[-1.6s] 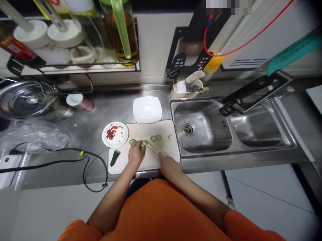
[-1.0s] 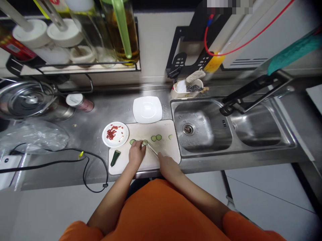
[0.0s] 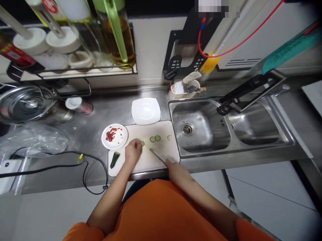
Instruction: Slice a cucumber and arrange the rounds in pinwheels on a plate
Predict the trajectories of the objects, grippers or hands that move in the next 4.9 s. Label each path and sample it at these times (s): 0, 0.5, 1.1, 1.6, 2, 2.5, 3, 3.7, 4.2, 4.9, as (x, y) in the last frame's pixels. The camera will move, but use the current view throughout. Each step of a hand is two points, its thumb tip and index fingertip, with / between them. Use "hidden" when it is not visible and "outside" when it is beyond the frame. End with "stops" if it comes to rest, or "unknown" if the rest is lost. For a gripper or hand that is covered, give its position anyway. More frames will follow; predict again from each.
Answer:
kitchen knife with black handle: (161, 159) (161, 159) (162, 160) (161, 157) (161, 153) (156, 152) (155, 152) (157, 154) (162, 158) (161, 157)
round cucumber slice: (142, 143) (132, 143) (131, 143) (131, 143) (131, 143) (131, 143) (131, 143) (131, 143) (131, 143) hidden
round cucumber slice: (152, 139) (152, 139) (153, 139) (145, 143) (145, 141) (145, 141) (145, 141) (145, 142) (146, 142) (138, 143)
left hand: (139, 143)/(140, 144) (134, 144)/(134, 141) (151, 140)/(152, 139) (144, 145)/(144, 142) (144, 144)/(143, 141) (144, 144)/(143, 141) (144, 144)/(143, 141) (144, 144)/(144, 140) (143, 142)/(143, 143) (142, 142)/(142, 137)
right hand: (174, 170)/(167, 166) (175, 170)/(168, 166) (175, 171)/(168, 167) (174, 168)/(167, 164) (172, 164)/(166, 159) (165, 161)/(160, 156) (163, 160)/(158, 156) (167, 165)/(161, 160) (174, 168)/(167, 164) (174, 168)/(167, 164)

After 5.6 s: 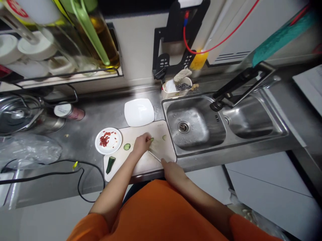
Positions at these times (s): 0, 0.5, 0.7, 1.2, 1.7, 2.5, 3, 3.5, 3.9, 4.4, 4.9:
kitchen knife with black handle: (157, 159) (154, 157) (154, 157) (152, 154) (147, 154) (146, 154) (148, 157) (151, 160) (151, 160) (156, 160) (164, 141)
round cucumber slice: (151, 139) (140, 144) (139, 144) (140, 145) (140, 145) (140, 144) (140, 144) (129, 145) stops
left hand: (150, 140)/(150, 140) (140, 142)/(145, 143) (140, 145)/(140, 140) (138, 147)/(139, 143) (138, 147)/(139, 143) (139, 147)/(139, 143) (138, 147)/(139, 144) (128, 147)/(128, 146) (123, 149)/(125, 147) (128, 153)/(126, 146) (128, 153)/(126, 146)
right hand: (169, 168)/(163, 164) (169, 167)/(162, 163) (169, 167)/(162, 163) (168, 165)/(162, 161) (161, 163)/(155, 159) (158, 162)/(154, 159) (161, 167)/(156, 163) (167, 169)/(161, 165) (167, 169)/(161, 165) (165, 166)/(160, 155) (169, 152)/(166, 141)

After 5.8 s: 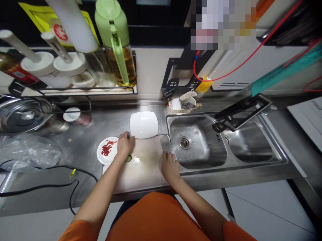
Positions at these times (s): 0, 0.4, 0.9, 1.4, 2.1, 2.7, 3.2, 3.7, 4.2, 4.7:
white square plate: (144, 125) (144, 125) (145, 141) (148, 153) stops
round cucumber slice: (128, 158) (128, 158) (128, 158) (128, 158) (128, 158) (128, 157) (128, 158) (134, 160) (144, 158) (147, 153)
left hand: (132, 136)/(129, 133) (132, 133)/(131, 131) (131, 151)/(130, 152) (134, 164)/(133, 162) (124, 163)/(123, 159) (127, 159)/(126, 156) (126, 159)/(126, 154) (134, 161)/(134, 160) (143, 156)/(141, 157) (146, 150)/(144, 150)
right hand: (166, 159)/(164, 152) (158, 131)/(158, 129) (162, 149)/(160, 146) (164, 162)/(164, 154) (160, 166)/(160, 158) (159, 166)/(158, 160) (158, 167)/(158, 162) (148, 162)/(145, 158) (147, 157)/(146, 158) (150, 154)/(149, 154)

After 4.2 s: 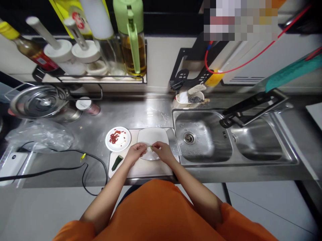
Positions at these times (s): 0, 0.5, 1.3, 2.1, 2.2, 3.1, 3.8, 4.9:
round cucumber slice: (149, 147) (153, 144) (154, 134) stops
left hand: (149, 145)/(147, 147) (152, 141)/(150, 140) (150, 130)/(152, 130) (151, 130)/(152, 131) (151, 130)/(152, 131) (132, 151)/(132, 147) (133, 148)/(133, 145) (134, 147)/(134, 145)
right hand: (152, 147)/(152, 148) (155, 144)/(154, 145) (157, 133)/(155, 134) (155, 141)/(152, 136) (155, 141)/(152, 136) (159, 153)/(157, 150) (159, 157)/(156, 154) (158, 156)/(155, 154)

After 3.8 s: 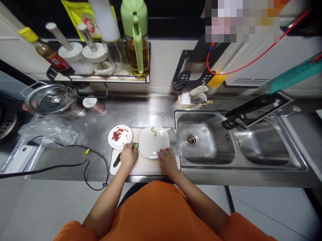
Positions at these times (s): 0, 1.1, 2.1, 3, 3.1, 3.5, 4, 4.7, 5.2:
round cucumber slice: (136, 145) (137, 145) (144, 142) (154, 131) stops
left hand: (135, 147)/(134, 144) (135, 146)/(135, 144) (144, 140)/(144, 142) (152, 133)/(152, 132) (151, 132)/(151, 131) (151, 132)/(151, 132) (151, 132)/(151, 131) (150, 133)/(151, 132) (145, 132)/(145, 130)
right hand: (159, 156)/(157, 153) (159, 155)/(156, 153) (149, 142)/(147, 143) (158, 130)/(156, 131) (158, 129)/(156, 130) (157, 129)/(156, 130) (157, 128)/(156, 130) (156, 128)/(156, 129) (161, 130)/(160, 132)

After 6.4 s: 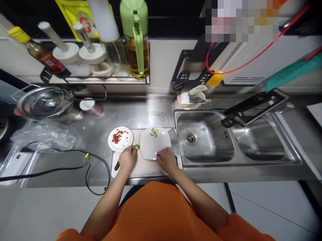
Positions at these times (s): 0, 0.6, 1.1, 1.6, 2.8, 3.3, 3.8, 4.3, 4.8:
round cucumber slice: (137, 147) (145, 148) (154, 148) (163, 147) (166, 142) stops
left hand: (134, 149)/(134, 149) (144, 150)/(144, 150) (153, 145)/(154, 147) (161, 147)/(161, 145) (162, 143)/(163, 143) (163, 145)/(164, 144) (163, 145)/(164, 144) (154, 144)/(155, 143) (134, 149)/(133, 147)
right hand: (158, 155)/(157, 157) (148, 147)/(146, 145) (156, 148)/(156, 148) (166, 145)/(164, 145) (170, 139)/(170, 140) (171, 148)/(168, 141) (170, 148)/(168, 140) (171, 147)/(169, 143) (163, 156)/(162, 156)

